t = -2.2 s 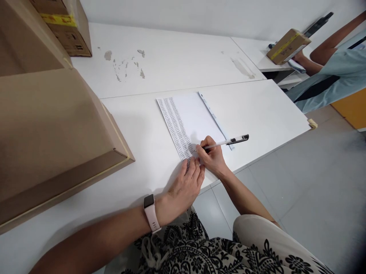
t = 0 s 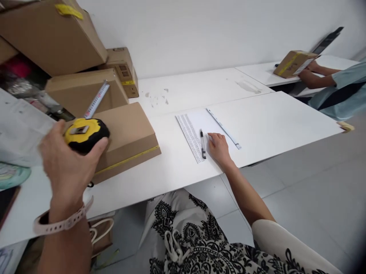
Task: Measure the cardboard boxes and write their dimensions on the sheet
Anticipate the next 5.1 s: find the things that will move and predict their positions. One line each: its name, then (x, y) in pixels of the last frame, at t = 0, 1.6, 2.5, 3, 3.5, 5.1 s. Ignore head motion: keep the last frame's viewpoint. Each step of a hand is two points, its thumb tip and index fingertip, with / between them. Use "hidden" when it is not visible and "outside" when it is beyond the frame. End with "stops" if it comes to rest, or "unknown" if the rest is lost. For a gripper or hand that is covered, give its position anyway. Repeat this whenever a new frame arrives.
yellow and black tape measure: (87, 135) hidden outside outside (100, 240) (51, 256)
right hand: (212, 141)/(206, 135) (143, 134)/(139, 126) (140, 136)/(134, 127) (139, 135)/(134, 126) (125, 108)/(120, 107) (149, 111)/(143, 116)

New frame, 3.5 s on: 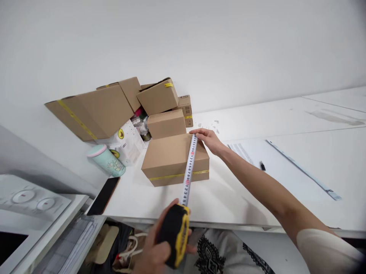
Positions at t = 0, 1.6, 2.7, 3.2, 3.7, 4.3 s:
yellow and black tape measure: (174, 234) (151, 226) (150, 183) (225, 211) (246, 209) (264, 216)
cardboard box with yellow tape: (175, 159) (175, 159) (184, 159) (181, 161) (199, 145) (199, 145)
left hand: (162, 240)/(169, 203) (158, 230)/(132, 201) (156, 181)/(144, 164) (229, 204)/(218, 185) (254, 196)/(235, 185) (281, 212)/(238, 183)
right hand: (194, 134)/(191, 133) (208, 137)/(201, 140) (207, 137)/(202, 127) (201, 128)/(196, 125) (195, 128)/(193, 134) (193, 132)/(192, 134)

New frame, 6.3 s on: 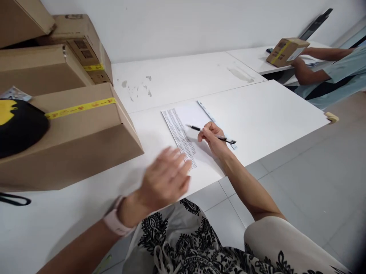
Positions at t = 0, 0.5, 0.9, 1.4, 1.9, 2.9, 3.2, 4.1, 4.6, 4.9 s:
black and clear pen: (212, 135) (219, 135) (220, 135) (222, 141) stops
left hand: (193, 177)/(197, 166) (205, 184)/(206, 162) stops
right hand: (203, 128)/(203, 133) (196, 142)/(198, 146) (197, 142)/(201, 147) (197, 147)/(205, 150) (197, 150)/(205, 152) stops

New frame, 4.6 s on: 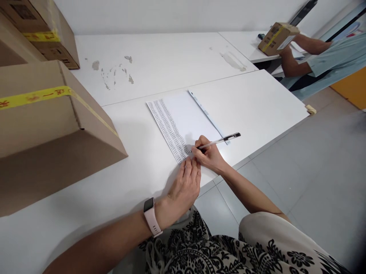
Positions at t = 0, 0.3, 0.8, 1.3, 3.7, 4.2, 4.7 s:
black and clear pen: (216, 142) (217, 141) (217, 140) (217, 140) (192, 149) stops
cardboard box with yellow tape: (53, 133) (53, 133) (53, 133) (53, 133) outside outside (58, 203)
right hand: (191, 149)/(199, 151) (191, 149)/(199, 151) (191, 149)/(200, 150) (192, 148)/(200, 150) (116, 172)/(118, 128) unknown

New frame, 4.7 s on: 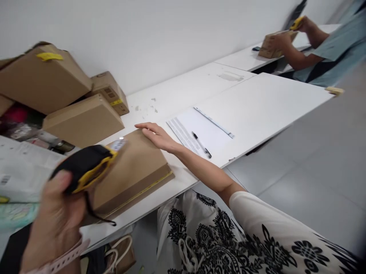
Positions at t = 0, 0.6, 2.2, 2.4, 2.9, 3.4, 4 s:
yellow and black tape measure: (86, 169) (125, 148) hidden (34, 180) (45, 221) (41, 209) (23, 218)
cardboard box with yellow tape: (127, 175) (127, 177) (103, 176) (109, 173) (136, 170) (127, 175) (122, 174)
left hand: (76, 164)/(87, 156) (117, 133)/(128, 137) unknown
right hand: (141, 130)/(132, 128) (158, 126)/(140, 131) (133, 152)/(134, 147) (136, 144)/(138, 143) (146, 134)/(147, 134) (144, 138)/(146, 138) (143, 139)/(145, 139)

